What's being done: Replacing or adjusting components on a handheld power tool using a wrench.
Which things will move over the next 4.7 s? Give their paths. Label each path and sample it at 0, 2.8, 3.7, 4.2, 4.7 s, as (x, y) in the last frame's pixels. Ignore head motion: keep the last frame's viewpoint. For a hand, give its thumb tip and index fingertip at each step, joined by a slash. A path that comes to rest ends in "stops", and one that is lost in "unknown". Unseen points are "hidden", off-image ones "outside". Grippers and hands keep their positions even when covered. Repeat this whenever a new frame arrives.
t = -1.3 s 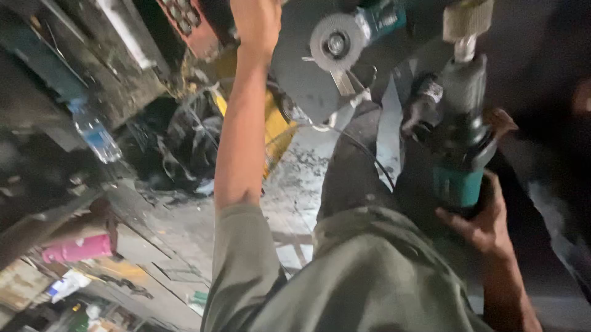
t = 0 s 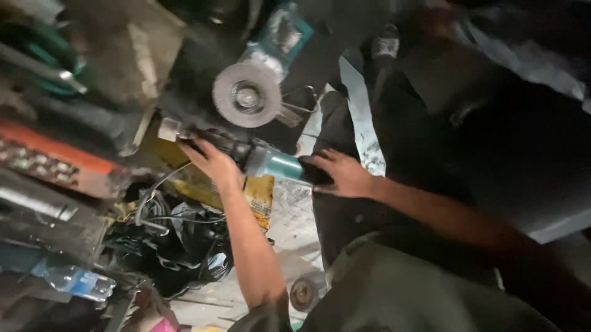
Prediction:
teal and grey die grinder: (254, 159) (266, 152) (278, 147) (280, 148) (275, 161)
small flap wheel with yellow centre: (169, 128) (205, 85) (284, 115) (291, 124) (281, 136)
silver open-end wrench: hidden hidden (312, 144) (303, 148) (301, 156)
dark flat wrench: hidden hidden (338, 161) (333, 171) (331, 186)
left hand: (197, 138)/(182, 142) (252, 113)/(220, 91) (290, 142)/(275, 135) (293, 145)/(276, 129) (293, 150)/(251, 144)
right hand: (318, 188)/(308, 156) outside (326, 154)/(325, 148) (324, 150)/(310, 152) (328, 159)/(306, 163)

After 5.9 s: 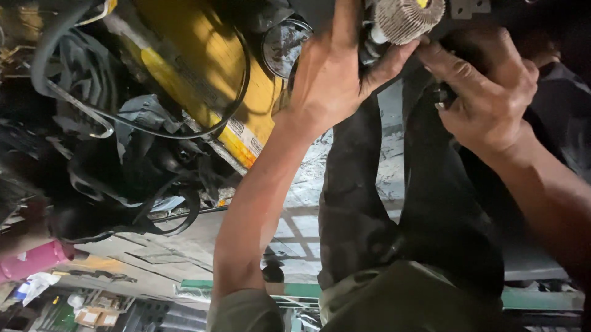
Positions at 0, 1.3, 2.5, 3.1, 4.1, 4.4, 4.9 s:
teal and grey die grinder: (366, 57) (316, 109) (317, 104) (311, 102) (328, 94) (335, 148) outside
small flap wheel with yellow centre: (409, 17) (394, 19) (408, 9) (405, 9) outside (412, 21) (329, 314)
silver open-end wrench: (427, 46) (430, 42) (442, 68) (412, 47) (437, 20) (451, 74) outside
dark flat wrench: (440, 95) (408, 84) (409, 89) (405, 93) (412, 70) (436, 112) outside
left hand: (409, 48)/outside (394, 57)/(386, 23) (396, 54)/(393, 12) (388, 57)/(392, 8) (393, 33)/outside (411, 84)/(408, 19) outside/(332, 301)
right hand: (454, 71)/(423, 50) (443, 62)/(451, 39) (475, 117)/(469, 109) (443, 96)/(429, 79) (473, 45)/(473, 14) (476, 101)/(480, 67) outside

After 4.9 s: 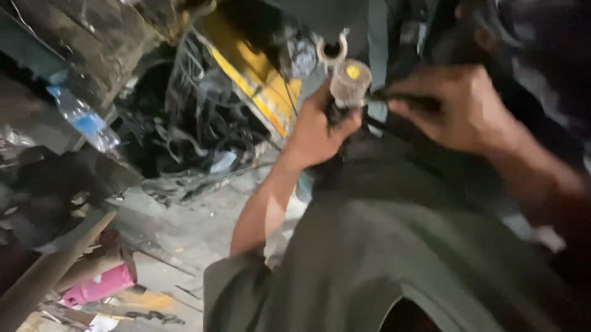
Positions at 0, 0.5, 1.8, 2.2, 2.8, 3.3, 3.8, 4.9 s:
teal and grey die grinder: (332, 124) (342, 159) (431, 127) (463, 85) (398, 111) (424, 44) (389, 87) (428, 77)
small flap wheel with yellow centre: (351, 81) (365, 126) (483, 117) (508, 79) (414, 74) (446, 27) (403, 57) (435, 37)
silver open-end wrench: (380, 97) (386, 140) hidden hidden hidden hidden hidden hidden
dark flat wrench: (380, 126) (387, 179) (470, 69) (520, 14) hidden hidden hidden hidden
left hand: (360, 114)/(353, 80) (370, 162)/(373, 120) (450, 149)/(464, 58) (480, 113)/outside (412, 98)/(427, 79) (454, 52)/(433, 21) (399, 92)/(407, 83) (422, 54)/(445, 62)
right hand: (394, 113)/(393, 97) (388, 196)/(393, 125) (484, 121)/(496, 83) (519, 102)/(532, 44) (435, 80)/(431, 69) (458, 51)/(448, 24) (427, 60)/(427, 37) (474, 59)/(475, 41)

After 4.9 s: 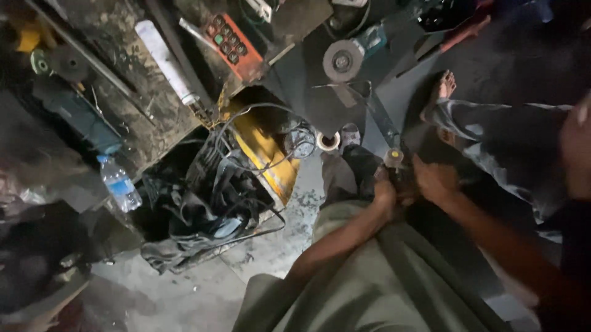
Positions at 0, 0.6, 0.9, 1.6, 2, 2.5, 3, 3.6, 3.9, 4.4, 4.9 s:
teal and grey die grinder: (392, 183) (370, 171) (371, 163) (392, 148) (398, 141) (400, 143) (409, 127) (405, 128) (407, 127) (410, 122) (407, 128)
small flap wheel with yellow centre: (393, 157) (380, 136) (374, 125) (401, 114) (405, 114) (414, 109) (413, 105) (409, 106) (411, 105) (406, 121) (402, 126)
silver open-end wrench: hidden hidden (425, 150) (418, 111) (419, 109) (426, 107) (422, 101) (417, 98) (416, 97) (413, 112) (410, 117)
dark flat wrench: hidden hidden (364, 143) (388, 126) (393, 122) (389, 126) (393, 119) (394, 119) (397, 120) (397, 115) (398, 120)
left hand: (386, 167)/(402, 173) (358, 185)/(361, 181) (369, 146)/(361, 147) (398, 125)/(395, 126) (406, 126)/(400, 120) (403, 132)/(393, 135) (401, 116)/(397, 121) (403, 120)/(397, 124) (406, 119)/(403, 124) (405, 114)/(399, 121) (407, 118)/(398, 130)
right hand: (419, 177)/(417, 165) (416, 158)/(423, 153) (421, 151)/(424, 141) (407, 114)/(406, 115) (405, 116)/(408, 110) (419, 115)/(414, 105) (415, 110)/(412, 102) (410, 116)/(411, 100) (413, 110)/(409, 96) (416, 124)/(412, 114) (411, 130)/(409, 121)

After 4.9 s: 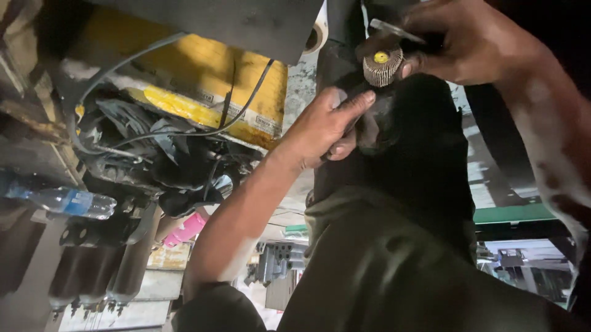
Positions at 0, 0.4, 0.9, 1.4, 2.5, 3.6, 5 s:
teal and grey die grinder: (375, 118) (374, 108) (375, 110) (393, 122) (382, 130) (335, 158) (308, 180)
small flap wheel with yellow centre: (382, 66) (378, 46) (385, 44) (416, 55) (410, 70) (378, 79) hidden
silver open-end wrench: (402, 33) (417, 64) (409, 76) (421, 91) (450, 33) (390, 35) hidden
dark flat wrench: (353, 96) (349, 78) (353, 72) (376, 79) (370, 91) (316, 135) (296, 154)
left hand: (371, 95)/(358, 116) (366, 85)/(347, 96) (375, 79)/(364, 91) (396, 92)/(385, 91) (390, 103)/(381, 122) (332, 145)/(335, 156) (294, 176)/(307, 133)
right hand: (402, 79)/(401, 43) (431, 92)/(433, 71) (411, 106)/(414, 69) (410, 108)/(418, 120) (402, 101)/(411, 59) (385, 94)/(374, 60) unknown

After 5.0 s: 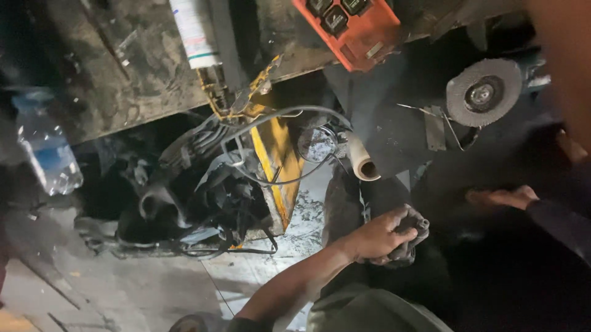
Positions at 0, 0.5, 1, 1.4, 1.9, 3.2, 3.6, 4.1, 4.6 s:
teal and grey die grinder: (406, 242) (403, 239) (410, 223) (412, 228) (409, 230) (408, 232) (411, 237) (409, 205) (419, 203)
silver open-end wrench: hidden hidden (468, 199) (439, 219) (435, 222) (429, 222) (427, 233) (463, 175) (444, 184)
dark flat wrench: (409, 219) (406, 214) (408, 207) (415, 208) (415, 211) (410, 212) (413, 217) (414, 185) (430, 161)
left hand: (416, 233)/(415, 211) (412, 229)/(406, 211) (416, 222)/(418, 205) (423, 222)/(421, 200) (421, 225)/(423, 207) (416, 223)/(419, 206) (422, 229)/(425, 218) (421, 201)/(420, 183) (448, 174)/(436, 158)

